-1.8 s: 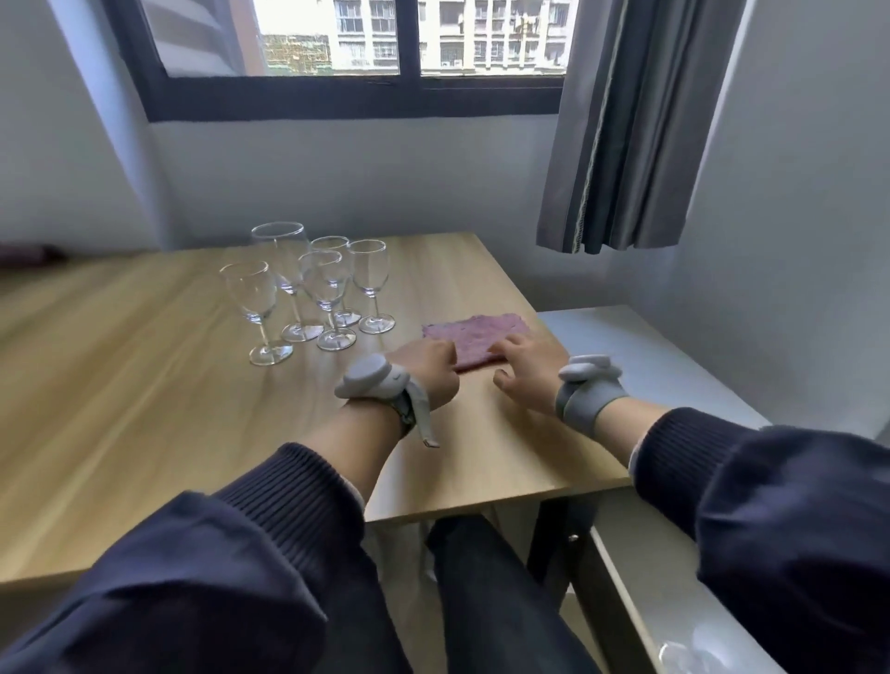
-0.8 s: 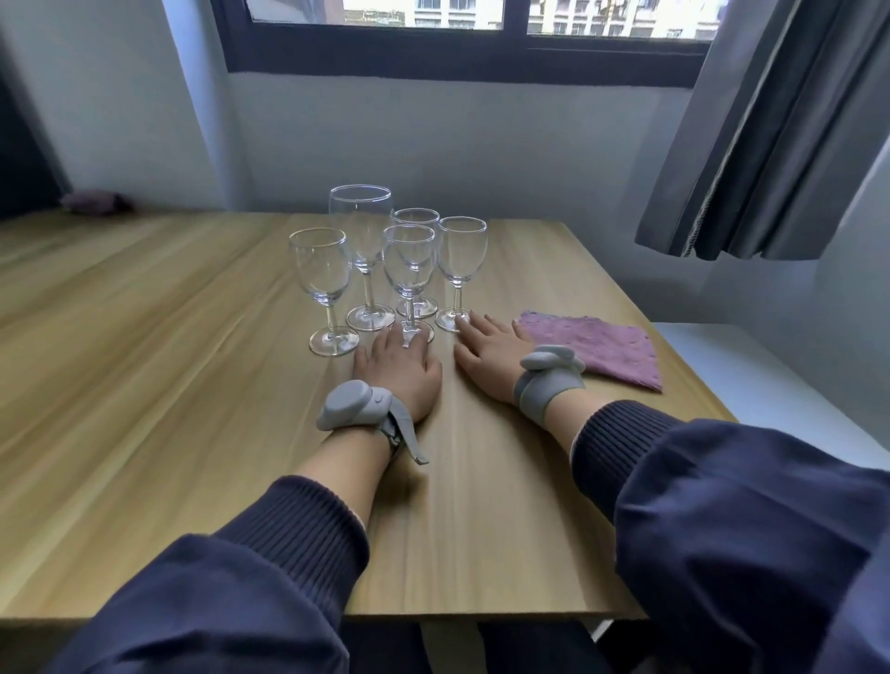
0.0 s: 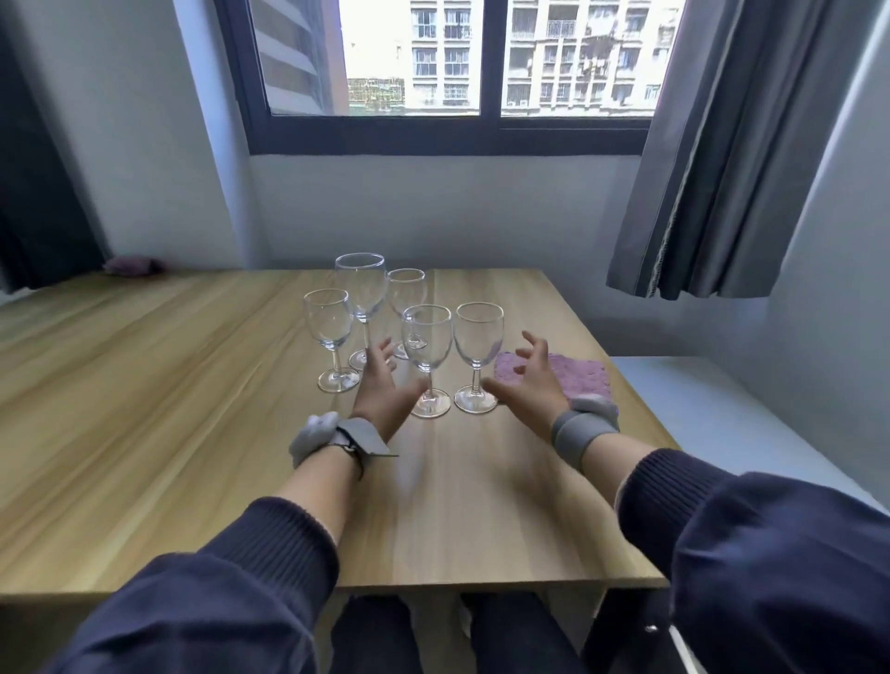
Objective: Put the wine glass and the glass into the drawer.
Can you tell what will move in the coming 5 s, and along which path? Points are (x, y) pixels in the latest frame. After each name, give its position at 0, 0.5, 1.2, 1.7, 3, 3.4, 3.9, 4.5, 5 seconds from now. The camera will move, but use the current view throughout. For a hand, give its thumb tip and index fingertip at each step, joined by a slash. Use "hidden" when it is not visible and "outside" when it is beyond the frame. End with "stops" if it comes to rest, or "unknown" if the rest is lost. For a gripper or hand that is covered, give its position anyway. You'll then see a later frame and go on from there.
small wine glass: (428, 356) (433, 363) (674, 348) outside outside outside stops
small wine glass: (477, 353) (483, 357) (738, 363) outside outside outside outside stops
left hand: (427, 381)/(392, 343) (458, 351)/(417, 306) (759, 348)/(664, 294) outside/(878, 422) outside outside outside (845, 566)/(823, 535) (711, 423)/(688, 367)
right hand: (478, 383)/(517, 337) (460, 340)/(496, 294) (718, 342)/(751, 306) outside outside outside outside/(813, 659) (887, 570)/(874, 516) (741, 426)/(741, 382)

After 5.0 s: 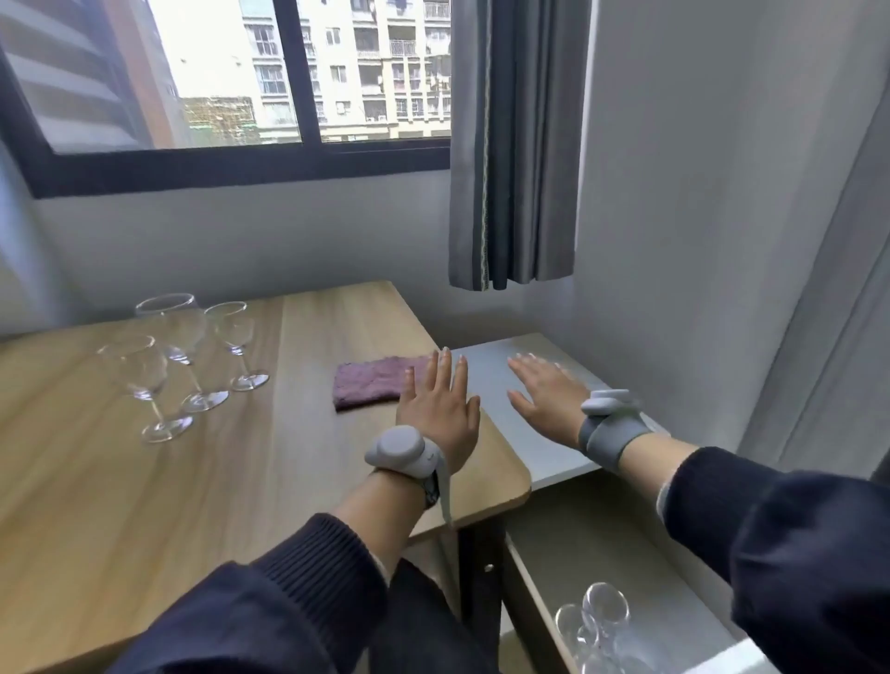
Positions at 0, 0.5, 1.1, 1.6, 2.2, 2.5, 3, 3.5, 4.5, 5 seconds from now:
small wine glass: (146, 385) (146, 385) (146, 385) (157, 383) (252, 382) (251, 385) (257, 389) (295, 350) (593, 439) (578, 529)
small wine glass: (236, 343) (236, 343) (236, 343) (244, 346) (301, 369) (301, 370) (304, 372) (365, 339) (642, 450) (617, 518)
left hand: (481, 388)/(464, 347) (295, 433)/(284, 398) (219, 424)/(216, 408) (222, 426)/(218, 414) (281, 439)/(286, 428) (251, 393)/(220, 385) (277, 364)/(236, 332) (315, 322)/(271, 293) (610, 430)/(584, 392) (589, 536)/(574, 506)
right hand: (512, 385)/(513, 351) (344, 427)/(345, 390) (252, 411)/(253, 383) (251, 412)/(257, 388) (310, 443)/(312, 413) (311, 388)/(326, 351) (276, 360)/(302, 317) (334, 320)/(362, 283) (615, 444)/(630, 406) (596, 528)/(609, 489)

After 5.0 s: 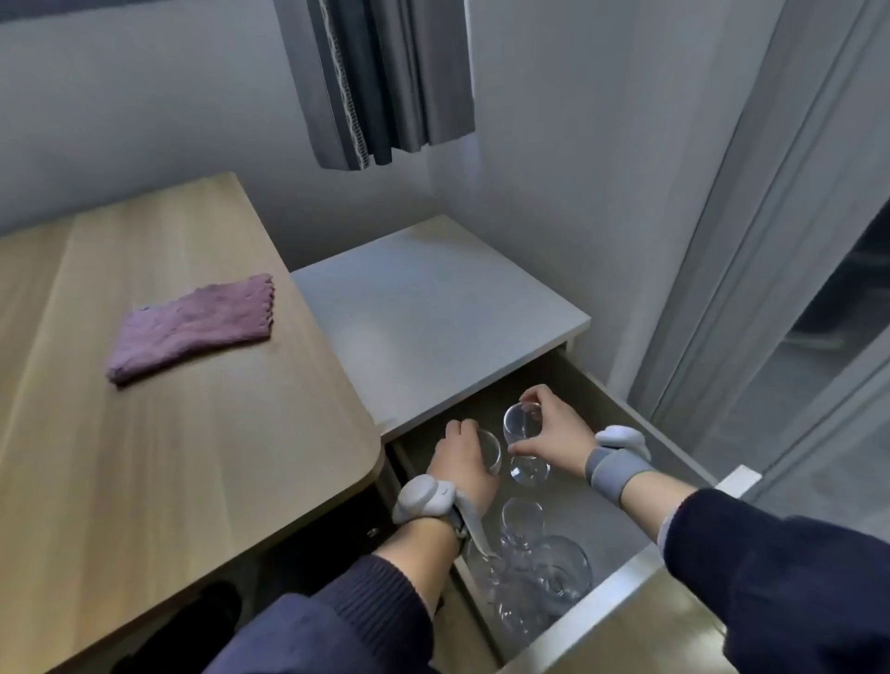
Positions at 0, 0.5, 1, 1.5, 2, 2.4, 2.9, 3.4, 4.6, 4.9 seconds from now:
small wine glass: (485, 454) (469, 486) (471, 503) (466, 505) (462, 508) stops
small wine glass: (526, 438) (496, 467) (493, 486) stops
large wine glass: outside outside outside outside outside outside outside outside (11, 338) (15, 345)
left hand: (497, 462)/(480, 429) (473, 494)/(465, 464) (469, 515)/(463, 485) (473, 513)/(469, 481) (505, 420)/(501, 397) (376, 312)/(373, 289) (105, 400)/(110, 379) outside (19, 450)/(40, 414) (12, 420)/outside
right hand: (506, 449)/(520, 400) (483, 481)/(490, 435) (483, 501)/(485, 456) (503, 491)/(507, 442) (555, 385)/(552, 355) (484, 302)/(481, 258) (177, 371)/(170, 313) (67, 398)/(71, 354) outside outside

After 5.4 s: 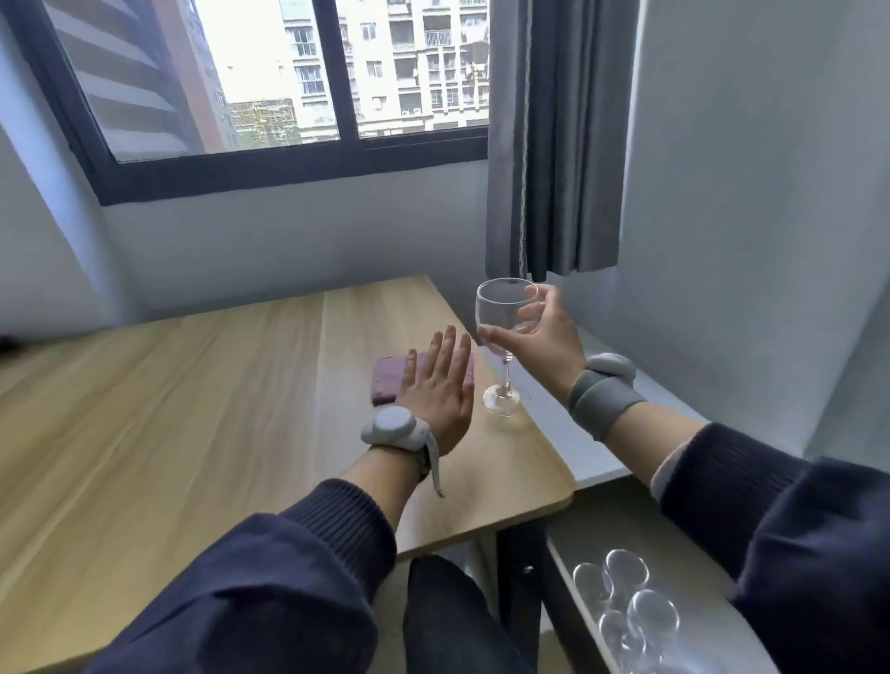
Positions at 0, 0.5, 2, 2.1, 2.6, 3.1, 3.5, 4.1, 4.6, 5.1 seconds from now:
large wine glass: (506, 339) (713, 406) (716, 607) (716, 607) (716, 607) (716, 607) (716, 607) hidden hidden hidden
white drawer: (654, 584) (654, 584) (654, 584) (654, 584) (685, 603) (652, 555) (641, 537) (623, 524) (613, 509) (616, 512)
left hand: (469, 375)/(464, 328) (646, 401)/(637, 355) (686, 614)/(665, 552) (699, 625)/(674, 558) outside/(694, 588) (652, 621)/(638, 526) (616, 560)/(600, 477) (582, 512)/(578, 466) (584, 507)/(579, 463) (593, 525)/(580, 474)
right hand: (479, 326)/(523, 290) (676, 399)/(732, 366) outside/(743, 578) outside/(740, 579) outside/(749, 565) (720, 601)/(782, 555) (663, 558)/(704, 539) (653, 533)/(674, 496) (636, 524)/(648, 484) (655, 525)/(644, 483)

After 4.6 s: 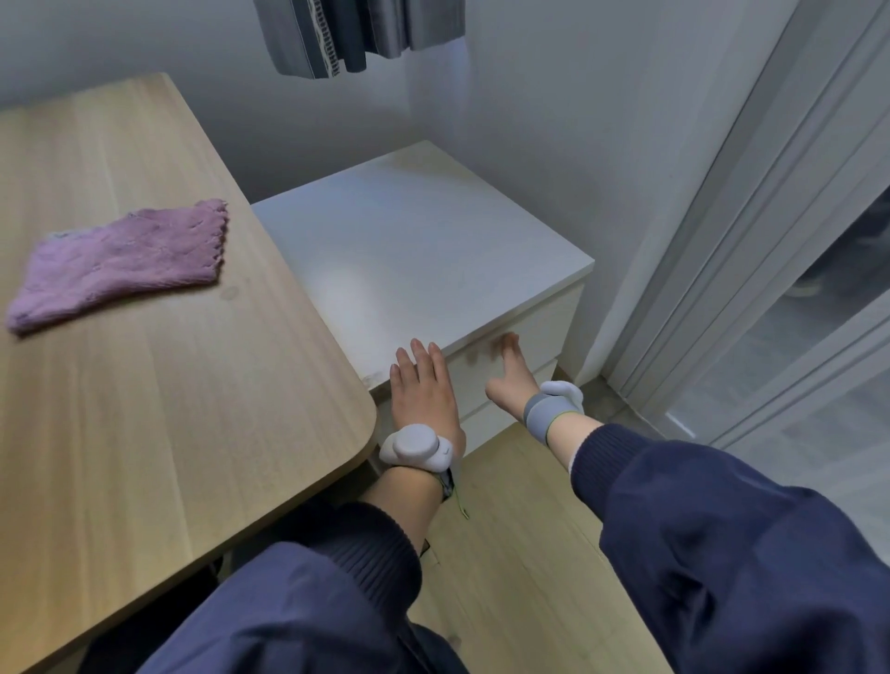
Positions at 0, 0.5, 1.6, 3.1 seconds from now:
left hand: (437, 388)/(426, 336) (448, 407)/(429, 348) (297, 309)/(302, 312) outside
right hand: (499, 385)/(512, 335) (519, 384)/(507, 336) (409, 236)/(386, 195) outside

